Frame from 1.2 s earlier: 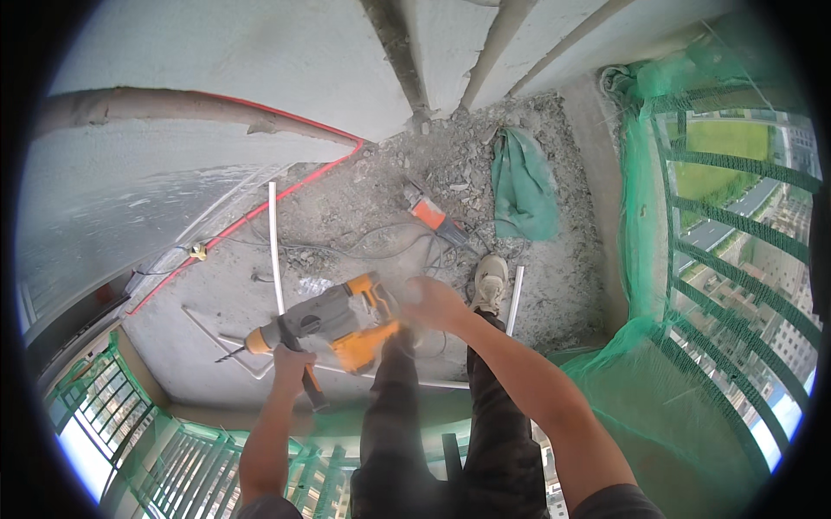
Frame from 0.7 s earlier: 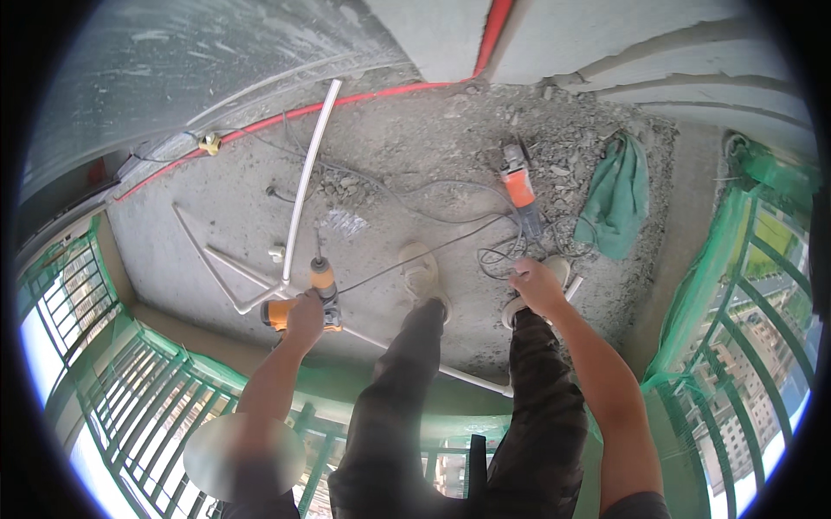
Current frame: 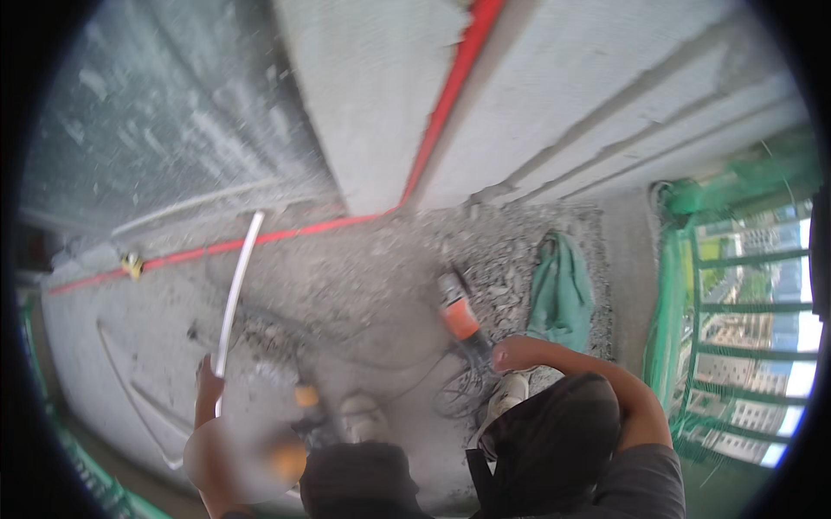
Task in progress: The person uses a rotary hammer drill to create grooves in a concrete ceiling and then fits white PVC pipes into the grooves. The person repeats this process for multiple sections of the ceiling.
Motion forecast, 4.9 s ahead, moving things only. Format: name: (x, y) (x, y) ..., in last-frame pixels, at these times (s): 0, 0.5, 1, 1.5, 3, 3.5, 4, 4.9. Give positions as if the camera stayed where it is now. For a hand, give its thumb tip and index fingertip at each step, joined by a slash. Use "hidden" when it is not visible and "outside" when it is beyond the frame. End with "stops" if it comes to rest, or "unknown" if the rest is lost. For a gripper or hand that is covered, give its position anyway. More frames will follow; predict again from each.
white PVC pipe with elbow joints: (229, 324) (80, 379) (270, 83) (490, 100) (510, 126) (502, 145) (511, 139) (500, 122)
left hand: (226, 374)/(213, 348) (105, 363)/(98, 361) unknown
right hand: (498, 369)/(506, 366) (491, 277)/(499, 271) (445, 187)/(394, 171) (522, 202)/(509, 206) (557, 143)/(557, 156) (549, 151)/(555, 166) (527, 218)/(524, 217) (601, 118)/(627, 134)

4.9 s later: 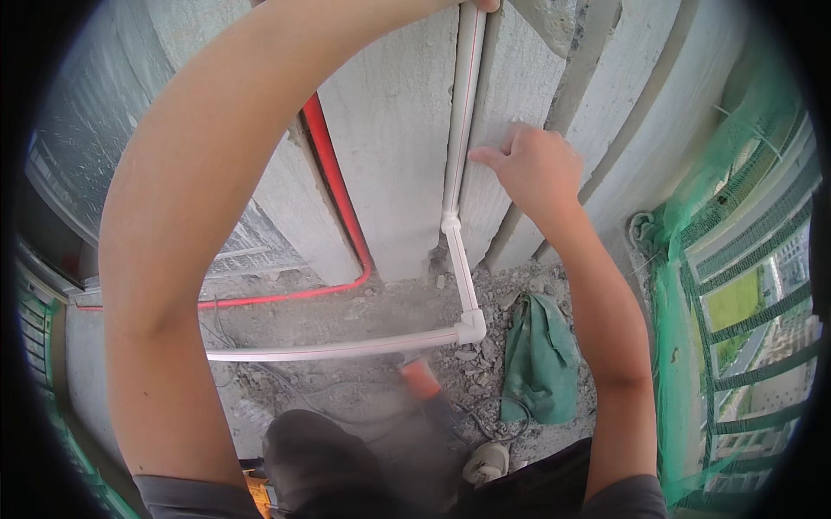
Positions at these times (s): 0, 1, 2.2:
white PVC pipe with elbow joints: (452, 195) (467, 139) (472, 55)
right hand: (477, 156)/(514, 162) (448, 152)/(477, 133) (457, 155)/(465, 93)

